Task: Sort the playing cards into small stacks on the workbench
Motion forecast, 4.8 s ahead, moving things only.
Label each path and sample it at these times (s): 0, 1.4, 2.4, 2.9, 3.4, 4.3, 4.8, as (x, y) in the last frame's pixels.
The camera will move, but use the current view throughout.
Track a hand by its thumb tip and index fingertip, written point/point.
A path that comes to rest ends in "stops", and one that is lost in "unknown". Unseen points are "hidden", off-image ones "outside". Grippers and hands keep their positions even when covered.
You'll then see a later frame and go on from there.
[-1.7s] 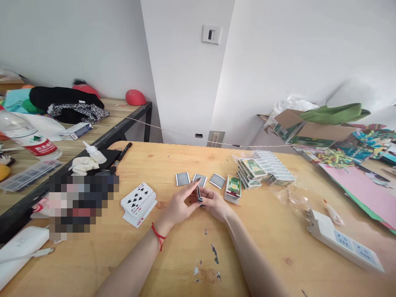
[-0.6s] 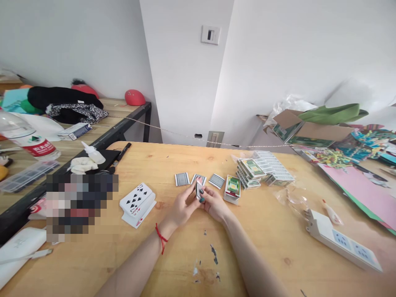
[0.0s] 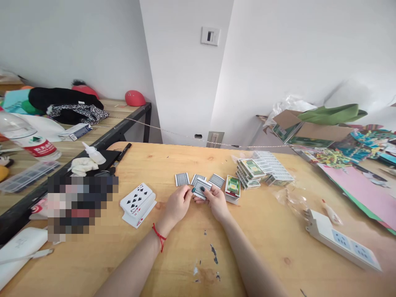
left hand: (192, 192)/(193, 194) (197, 200)/(199, 183) (194, 192)/(192, 183) (197, 196)/(199, 183) (193, 197)/(204, 187) (197, 199)/(199, 180) (196, 191)/(200, 184)
right hand: (203, 189)/(200, 185) (199, 198)/(194, 189) (202, 191)/(198, 192) (201, 192)/(197, 194) (202, 195)/(196, 195) (210, 196)/(202, 188) (194, 203)/(197, 183)

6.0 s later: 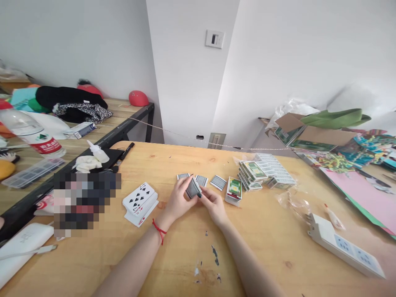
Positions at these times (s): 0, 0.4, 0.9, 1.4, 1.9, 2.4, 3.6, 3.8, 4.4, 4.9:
folded blue-backed card square: (193, 189) (199, 186) (198, 189) (197, 187) (197, 190) (211, 183) stops
face-up deck of playing cards: (139, 199) (139, 199) (139, 199) (139, 199) (139, 199) (139, 199) (156, 194) (159, 195) (186, 194) (181, 195)
pair of spade cards (six and seven): hidden hidden hidden hidden hidden hidden hidden hidden (189, 193) (187, 182)
left hand: (196, 195)/(195, 177) (194, 189)/(197, 182) (194, 190)/(198, 193) (189, 187)/(191, 191) (190, 190)/(190, 197) (183, 182)/(187, 190) (147, 212)/(146, 196) (148, 211)/(154, 194) (168, 197)/(183, 186) (170, 193)/(176, 175)
right hand: (200, 196)/(197, 187) (206, 190)/(204, 181) (205, 191)/(204, 187) (205, 190)/(204, 184) (201, 193)/(204, 196) (214, 186)/(216, 182) (196, 198)/(196, 205) (197, 197)/(194, 201) (193, 204)/(195, 187) (200, 194)/(207, 177)

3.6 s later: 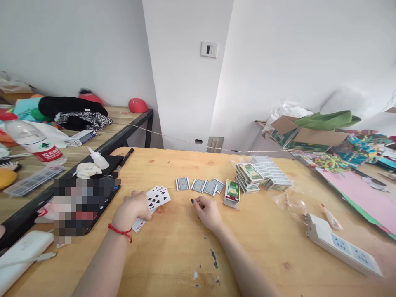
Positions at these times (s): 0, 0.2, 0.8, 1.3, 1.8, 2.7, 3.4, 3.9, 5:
face-up deck of playing cards: (155, 199) (158, 200) (185, 198) (171, 188) stops
pair of spade cards (six and seven): hidden hidden (188, 197) (185, 186) (190, 183) (193, 190) (193, 193) (193, 193) (197, 188)
thin stack of red-marked cards: (139, 223) (139, 221) hidden hidden hidden (159, 194) stops
left hand: (147, 217)/(145, 201) (147, 216)/(154, 199) (167, 202)/(181, 190) (169, 197)/(175, 180) (180, 185)/(180, 184) (189, 187)/(189, 185) (190, 192)/(192, 186) (190, 191)/(192, 188) (194, 189)/(189, 180)
right hand: (194, 201)/(194, 208) (195, 201)/(193, 204) (192, 208)/(194, 191) (199, 197)/(205, 181) (198, 195)/(204, 181) (201, 191)/(196, 195) (201, 192)/(200, 196) (201, 191)/(199, 194) (202, 191)/(200, 189)

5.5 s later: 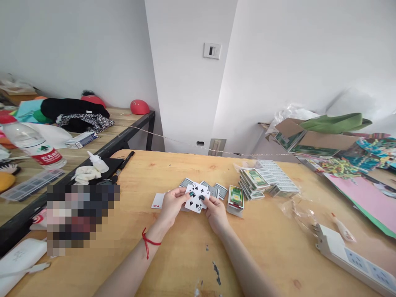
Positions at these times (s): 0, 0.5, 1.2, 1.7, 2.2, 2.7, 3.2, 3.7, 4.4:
pair of spade cards (six and seven): (196, 197) (198, 197) (199, 197) (199, 197) (201, 200) stops
left hand: (192, 195)/(192, 191) (194, 195)/(193, 191) (195, 196)/(193, 190) (195, 196)/(193, 190) (196, 197)/(197, 191) (192, 196)/(198, 196) (196, 198)/(198, 192) (198, 197)/(197, 194) (196, 197)/(197, 203)
right hand: (204, 198)/(200, 197) (205, 197)/(200, 194) (207, 196)/(200, 194) (205, 197)/(200, 195) (204, 200)/(202, 199) (204, 202)/(201, 203) (203, 203)/(199, 205) (201, 205)/(198, 205) (202, 203)/(199, 201)

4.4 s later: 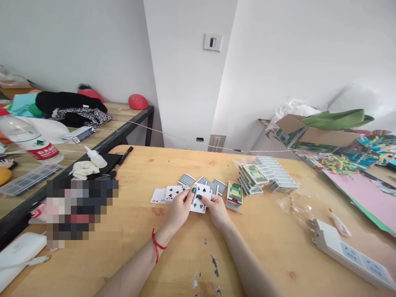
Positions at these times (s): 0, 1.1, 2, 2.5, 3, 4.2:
left hand: (194, 192)/(196, 198) (191, 194)/(189, 203) (191, 195)/(193, 203) (189, 195)/(191, 199) (187, 195)/(188, 201) (192, 198)/(194, 198)

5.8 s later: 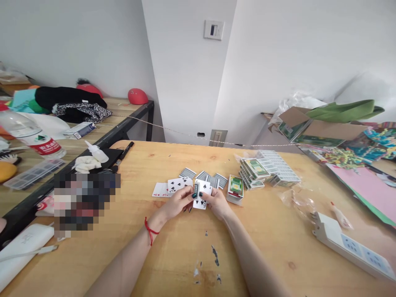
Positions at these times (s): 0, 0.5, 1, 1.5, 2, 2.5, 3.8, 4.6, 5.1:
right hand: (201, 194)/(199, 193) (200, 195)/(199, 194) (199, 199)/(198, 196) (199, 202)/(196, 195) (199, 202)/(194, 195) (197, 205)/(193, 196) (199, 199)/(197, 192) (204, 193)/(198, 193) (203, 196)/(197, 193)

